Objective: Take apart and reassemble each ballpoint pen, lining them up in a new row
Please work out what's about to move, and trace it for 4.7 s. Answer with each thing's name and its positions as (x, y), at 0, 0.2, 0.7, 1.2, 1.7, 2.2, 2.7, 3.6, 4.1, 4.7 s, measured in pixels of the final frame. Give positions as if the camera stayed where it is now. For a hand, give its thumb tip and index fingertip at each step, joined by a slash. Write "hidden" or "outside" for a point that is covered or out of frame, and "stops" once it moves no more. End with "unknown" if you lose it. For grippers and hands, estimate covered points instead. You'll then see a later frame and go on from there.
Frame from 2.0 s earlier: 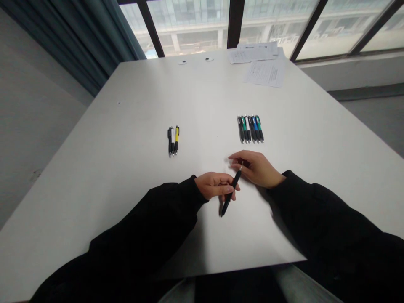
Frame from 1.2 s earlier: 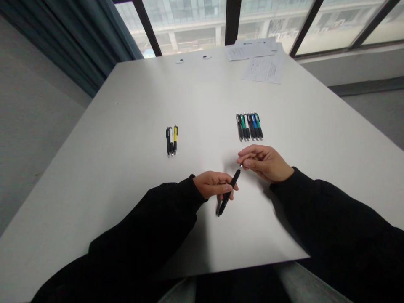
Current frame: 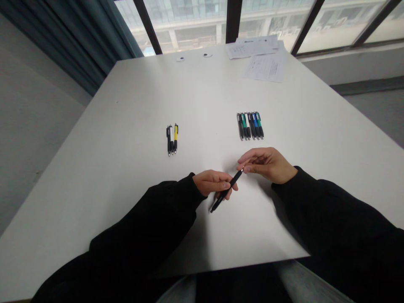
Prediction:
black ballpoint pen: (227, 190) (227, 191) (228, 191) (227, 192) (228, 191) (227, 192) (221, 158) (241, 178) (239, 175) (223, 141)
left hand: (233, 186)/(237, 191) (233, 186)/(236, 191) (235, 187)/(236, 192) (236, 187)/(237, 191) (235, 186)/(236, 191) (236, 187)/(237, 192) (226, 163)/(224, 160) (246, 194)/(240, 184) (245, 191)/(239, 181) (235, 148)/(223, 151)
right hand: (244, 171)/(240, 162) (244, 172)/(239, 164) (247, 159)/(241, 172) (242, 170)/(249, 176) (247, 160)/(244, 173) (240, 171)/(251, 179) (238, 178)/(235, 169) (245, 146)/(241, 166) (243, 145)/(233, 163) (227, 162)/(230, 164)

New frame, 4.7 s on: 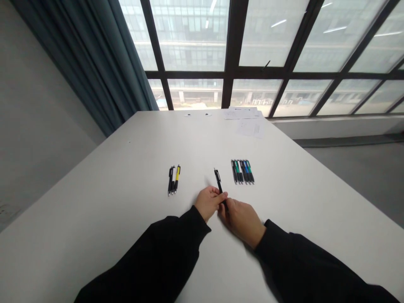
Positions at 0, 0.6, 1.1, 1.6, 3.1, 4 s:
black ballpoint pen: (220, 185) (226, 173) (230, 171) stops
yellow ballpoint pen: (177, 178) (177, 178) (177, 178) (177, 178) (219, 202) (219, 196)
left hand: (230, 192)/(220, 194) (225, 191)/(219, 191) (226, 199)/(222, 196) (228, 199)/(223, 199) (213, 209)/(211, 205) (204, 195)/(202, 198)
right hand: (223, 206)/(225, 207) (229, 186)/(233, 191) (231, 184)/(235, 189) (231, 182)/(235, 189) (237, 197)/(237, 196) (238, 195)/(240, 199)

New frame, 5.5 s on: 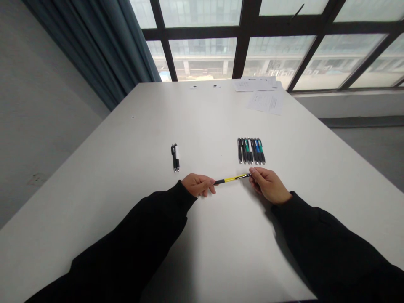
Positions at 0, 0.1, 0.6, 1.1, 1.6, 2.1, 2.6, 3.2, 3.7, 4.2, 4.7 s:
yellow ballpoint pen: (230, 179) (232, 186) (216, 181) (212, 200) (209, 196) (208, 193) (208, 192) (206, 189) (204, 185) stops
silver cone tip of yellow pen: hidden hidden hidden hidden (230, 195) (230, 191) (230, 191) (231, 189) (233, 189) (236, 183) (236, 183)
left hand: (217, 182)/(215, 190) (224, 196)/(224, 195) (233, 195)/(228, 189) (232, 198)/(220, 204) (229, 192)/(215, 201) (227, 189)/(219, 202) (228, 188)/(225, 201) (225, 183)/(228, 197) (223, 183)/(226, 192) (221, 180)/(225, 191) (224, 179)/(228, 193)
right hand: (249, 169)/(252, 182) (249, 168)/(251, 181) (233, 188)/(236, 204) (232, 192)/(238, 204) (231, 197)/(232, 196) (232, 191)/(231, 194) (233, 195)/(234, 191) (233, 193)/(233, 189) (234, 193)/(235, 191) (238, 185)/(239, 184) (237, 195)/(236, 193)

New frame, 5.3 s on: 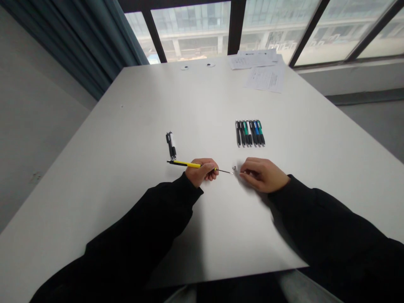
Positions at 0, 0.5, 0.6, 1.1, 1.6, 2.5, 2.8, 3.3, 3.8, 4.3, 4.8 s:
thin ink refill: (224, 172) (225, 171) (225, 171) (225, 171) (225, 171) (225, 170) (228, 171) (233, 173) (232, 173) (234, 171) (230, 169)
left hand: (214, 164)/(217, 174) (214, 164)/(217, 173) (214, 164)/(217, 173) (214, 164)/(216, 173) (214, 164)/(216, 173) (215, 163)/(217, 172) (218, 165)/(220, 174) (203, 149)/(211, 167) (202, 149)/(212, 167) (202, 149)/(212, 168) (204, 161)/(222, 180)
right hand: (243, 176)/(243, 177) (241, 173)/(240, 171) (240, 173)/(240, 171) (241, 172)/(241, 171) (241, 171)/(241, 171) (244, 169)/(243, 168) (236, 178)/(235, 174) (247, 175)/(248, 176) (245, 175)/(245, 175) (247, 174)/(247, 174) (234, 183)/(233, 171)

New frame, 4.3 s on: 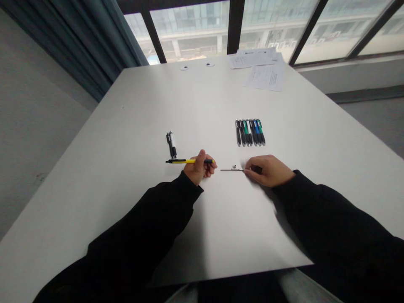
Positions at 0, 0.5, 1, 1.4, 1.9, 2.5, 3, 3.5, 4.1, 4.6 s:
yellow ballpoint pen: (190, 161) (201, 168) (212, 178) (229, 168) (232, 170) stops
left hand: (202, 148)/(213, 167) (205, 160)/(223, 179) (233, 179)/(226, 187) (217, 170)/(213, 166) (221, 174)/(220, 171) (218, 171)/(219, 168) (217, 172)/(218, 168) (217, 172)/(216, 172) (216, 172)/(212, 174) (217, 172)/(212, 173)
right hand: (247, 172)/(248, 173) (235, 181)/(233, 170) (232, 184)/(231, 180) (247, 172)/(248, 170) (251, 171)/(253, 168) (251, 173)/(255, 172) stops

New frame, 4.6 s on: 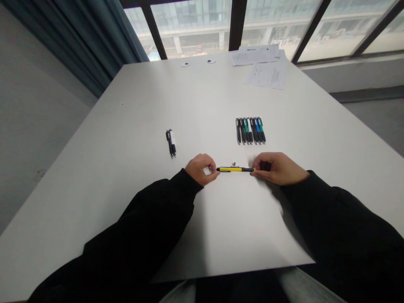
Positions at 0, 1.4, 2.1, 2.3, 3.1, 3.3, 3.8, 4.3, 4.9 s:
yellow ballpoint pen: (234, 169) (236, 196) (233, 199) (233, 200) (232, 202) (233, 202) (234, 199) (234, 198) (233, 196)
thin ink refill: (234, 167) (234, 168) (255, 164) (257, 163) (256, 167) (255, 169) (249, 175) (251, 175) hidden
left hand: (218, 171)/(213, 172) (243, 196)/(239, 191) (237, 199)/(235, 195) (238, 202)/(236, 196) (240, 204)/(236, 198) (243, 202)/(238, 198) (244, 199)/(239, 195) (245, 200)/(237, 194) (244, 195)/(237, 191)
right hand: (253, 173)/(256, 171) (246, 170)/(243, 171) (267, 157)/(264, 154) (268, 152)/(266, 154) (264, 153)/(266, 156) (262, 157)/(262, 160) (248, 176)/(250, 178) (248, 176)/(252, 179) (247, 175)/(243, 170)

